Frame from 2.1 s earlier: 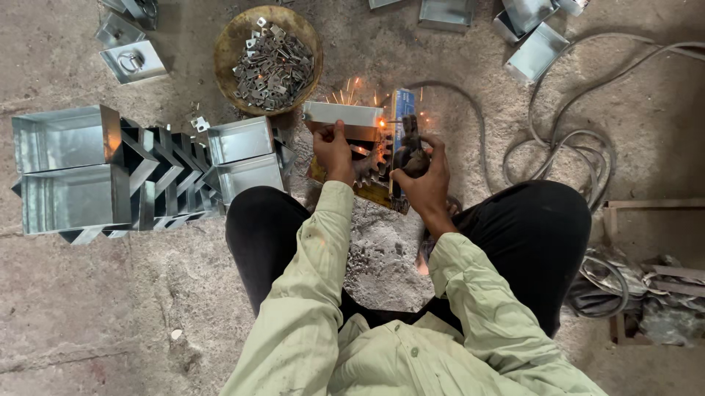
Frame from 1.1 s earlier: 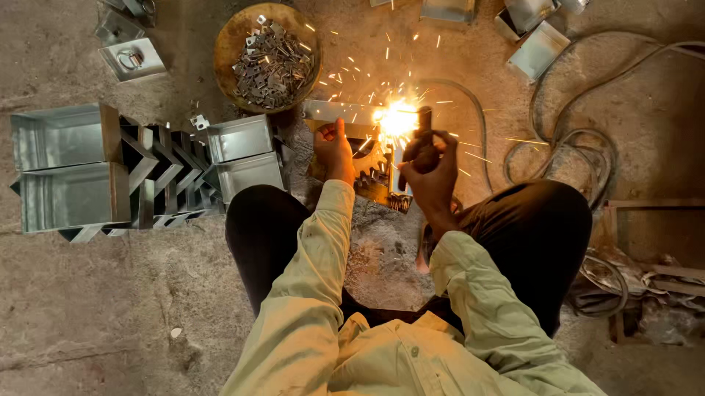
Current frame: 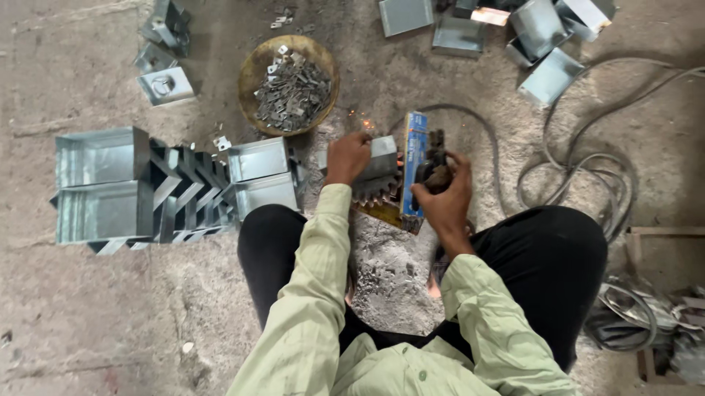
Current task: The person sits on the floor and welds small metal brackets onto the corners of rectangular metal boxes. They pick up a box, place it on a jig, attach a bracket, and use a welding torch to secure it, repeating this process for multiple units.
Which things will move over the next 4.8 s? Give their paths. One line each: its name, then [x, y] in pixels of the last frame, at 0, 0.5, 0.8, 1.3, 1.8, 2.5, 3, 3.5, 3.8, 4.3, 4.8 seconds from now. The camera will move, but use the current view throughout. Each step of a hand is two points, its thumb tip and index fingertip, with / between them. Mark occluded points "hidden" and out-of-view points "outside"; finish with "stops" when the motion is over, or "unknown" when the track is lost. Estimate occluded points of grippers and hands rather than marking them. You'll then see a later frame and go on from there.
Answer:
welding torch (electrode holder): [436, 165] [424, 168] [421, 166] [420, 163] [422, 164] [418, 169] [425, 167] [432, 165] [432, 163] [423, 165] [422, 166]
rectangular metal box: [363, 161] [370, 164] [367, 159] [367, 159] [367, 159] [367, 159] [369, 157] [370, 156] [363, 115] [362, 139] [360, 141]
left hand: [367, 138]/[370, 134] [369, 146]/[367, 129] [355, 131]/[359, 118] [345, 123]/[347, 113] [346, 122]/[346, 111] [344, 121]/[346, 112] [338, 117]/[339, 106] [380, 170]/[367, 131] [369, 133]/[353, 119] [359, 139]/[355, 134] [353, 142]/[357, 145]
right hand: [415, 184]/[448, 152] [410, 188]/[434, 152] [409, 186]/[431, 149] [408, 184]/[427, 146] [409, 185]/[431, 150] [407, 189]/[424, 152] [411, 189]/[450, 155] [414, 185]/[442, 152] [413, 185]/[443, 150] [408, 186]/[432, 150] [409, 187]/[432, 153]

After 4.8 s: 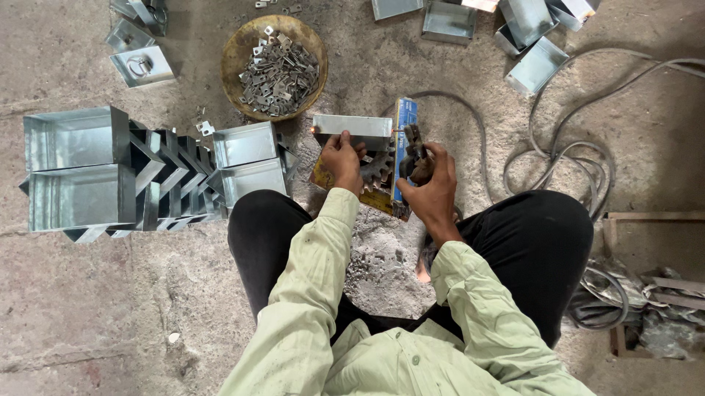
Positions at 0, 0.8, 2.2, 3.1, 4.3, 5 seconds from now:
welding torch (electrode holder): [416, 156] [418, 158] [418, 159] [447, 149] [457, 180] [443, 180]
rectangular metal box: [352, 130] [353, 131] [354, 132] [354, 133] [411, 15] [411, 15]
rectangular metal box: [253, 180] [253, 180] [253, 180] [253, 180] [253, 180] [250, 202]
left hand: [344, 131]/[349, 134] [347, 131]/[351, 136] [349, 132]/[353, 137] [348, 134]/[347, 136] [262, 175]/[260, 163] [274, 185]/[243, 174]
right hand: [403, 178]/[426, 143] [406, 176]/[431, 144] [405, 178]/[428, 145] [426, 163]/[460, 137] [465, 166]/[448, 179] [446, 171]/[442, 173]

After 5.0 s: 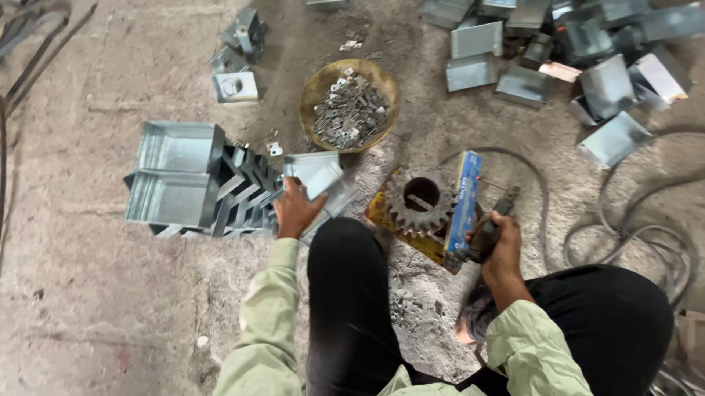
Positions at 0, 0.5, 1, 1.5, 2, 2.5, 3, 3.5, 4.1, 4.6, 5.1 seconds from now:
welding torch (electrode holder): [492, 224] [497, 209] [484, 203] stops
rectangular metal box: [308, 206] [437, 177] stops
left hand: [327, 198]/[302, 183] [423, 190]/[426, 158] [414, 193]/[425, 165] [415, 153]/[413, 135] [412, 143]/[411, 129] [408, 144]/[411, 134] stops
right hand: [497, 215]/[492, 217] [472, 215]/[499, 208] [454, 216]/[497, 192] [458, 219]/[496, 191] [456, 215]/[498, 189] [455, 218]/[493, 191] [453, 217]/[491, 190] [472, 211]/[498, 197] [455, 217]/[494, 192] stops

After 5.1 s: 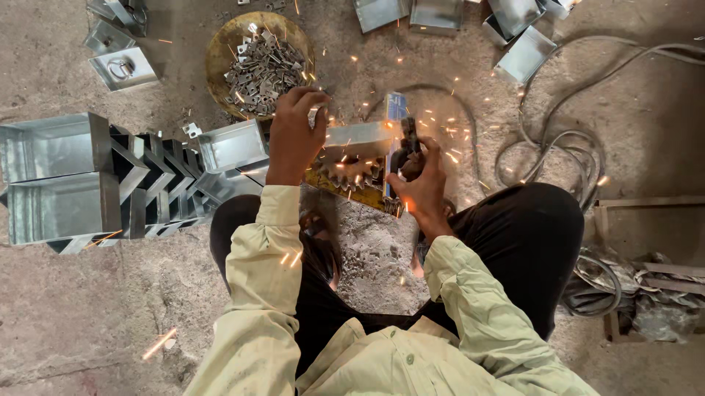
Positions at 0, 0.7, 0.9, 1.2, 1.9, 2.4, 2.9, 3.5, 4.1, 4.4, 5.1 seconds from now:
rectangular metal box: [356, 141] [356, 141] [356, 141] [358, 139] [333, 123] [339, 122] [339, 116] [340, 121] [333, 132] [344, 140] [350, 146]
left hand: [324, 111]/[324, 99] [315, 104]/[308, 85] [325, 115]/[321, 89] [357, 151]/[352, 122] [333, 122]/[336, 125] [336, 124]/[343, 127] [335, 126]/[343, 131] [322, 120]/[337, 127] [349, 154]/[350, 149] [342, 132]/[350, 119] [331, 121]/[333, 109]
right hand: [391, 175]/[419, 140] [397, 166]/[431, 133] [394, 168]/[431, 133] [391, 169]/[427, 134] [381, 176]/[411, 136] [376, 171]/[406, 132] [379, 167]/[410, 133] [381, 167]/[416, 131] [387, 163]/[424, 127] [388, 166]/[425, 130] [386, 172]/[413, 132]

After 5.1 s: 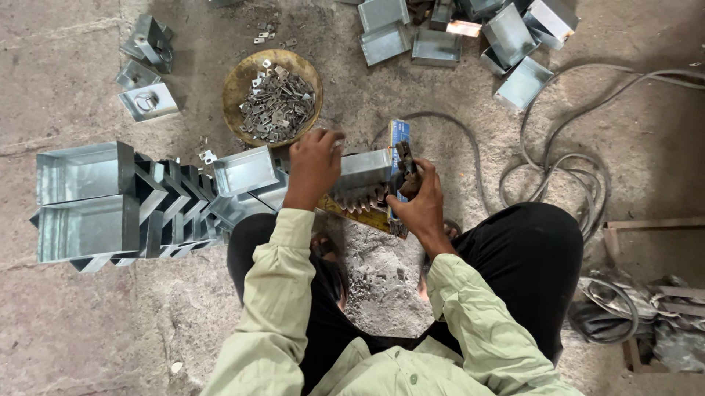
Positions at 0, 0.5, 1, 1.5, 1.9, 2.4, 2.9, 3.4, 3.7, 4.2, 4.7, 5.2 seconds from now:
welding torch (electrode holder): [407, 174] [405, 178] [404, 178] [406, 179] [407, 174] [408, 167] [429, 169] [388, 175] stops
rectangular metal box: [359, 171] [359, 171] [359, 171] [359, 171] [362, 166] [367, 160] [336, 121] [337, 150] stops
left hand: [339, 148]/[341, 137] [324, 143]/[332, 133] [330, 140]/[333, 131] [326, 140]/[332, 133] [330, 147]/[331, 130] [355, 165]/[361, 142] [343, 140]/[325, 132] [333, 147]/[329, 150] [334, 145]/[332, 153] [334, 148]/[334, 152] [331, 148]/[331, 151] [327, 151]/[329, 153]
right hand: [391, 195]/[416, 158] [391, 198]/[416, 162] [389, 198]/[414, 163] [391, 200]/[414, 165] [389, 196]/[397, 179] [391, 190]/[421, 155] [417, 172]/[435, 163] [370, 196]/[400, 164] [373, 197]/[399, 163] stops

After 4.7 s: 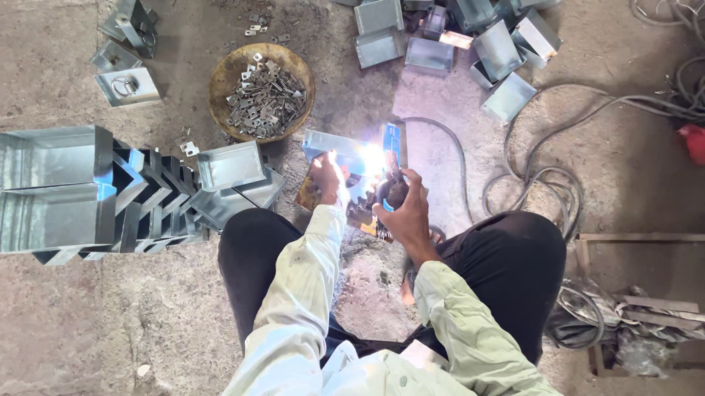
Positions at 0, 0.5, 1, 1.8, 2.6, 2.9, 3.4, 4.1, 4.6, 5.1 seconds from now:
welding torch (electrode holder): [394, 185] [395, 186] [394, 186] [403, 183] [396, 186] [396, 187] [415, 175] [424, 183] [416, 185] [416, 179]
rectangular metal box: [339, 151] [341, 154] [341, 154] [344, 156] [339, 152] [339, 153] [342, 154] [376, 20] [382, 9] outside
rectangular metal box: [230, 166] [230, 166] [230, 166] [230, 166] [230, 166] [230, 166] [230, 166] [230, 166] [230, 166] [245, 166]
left hand: [330, 150]/[329, 153] [326, 153]/[328, 155] [326, 155]/[329, 158] [324, 156]/[326, 159] [321, 158]/[321, 160] [321, 158]/[321, 161] [337, 147]/[339, 148] [349, 70]/[345, 38] [251, 212]/[249, 208] [253, 183]/[254, 174]
right hand: [377, 204]/[404, 170] [378, 204]/[405, 171] [378, 206]/[405, 172] [385, 202]/[412, 171] [380, 206]/[402, 175] [380, 202]/[403, 175] [392, 190]/[430, 165] [402, 199]/[439, 176] [393, 204]/[427, 175] [394, 196]/[429, 164]

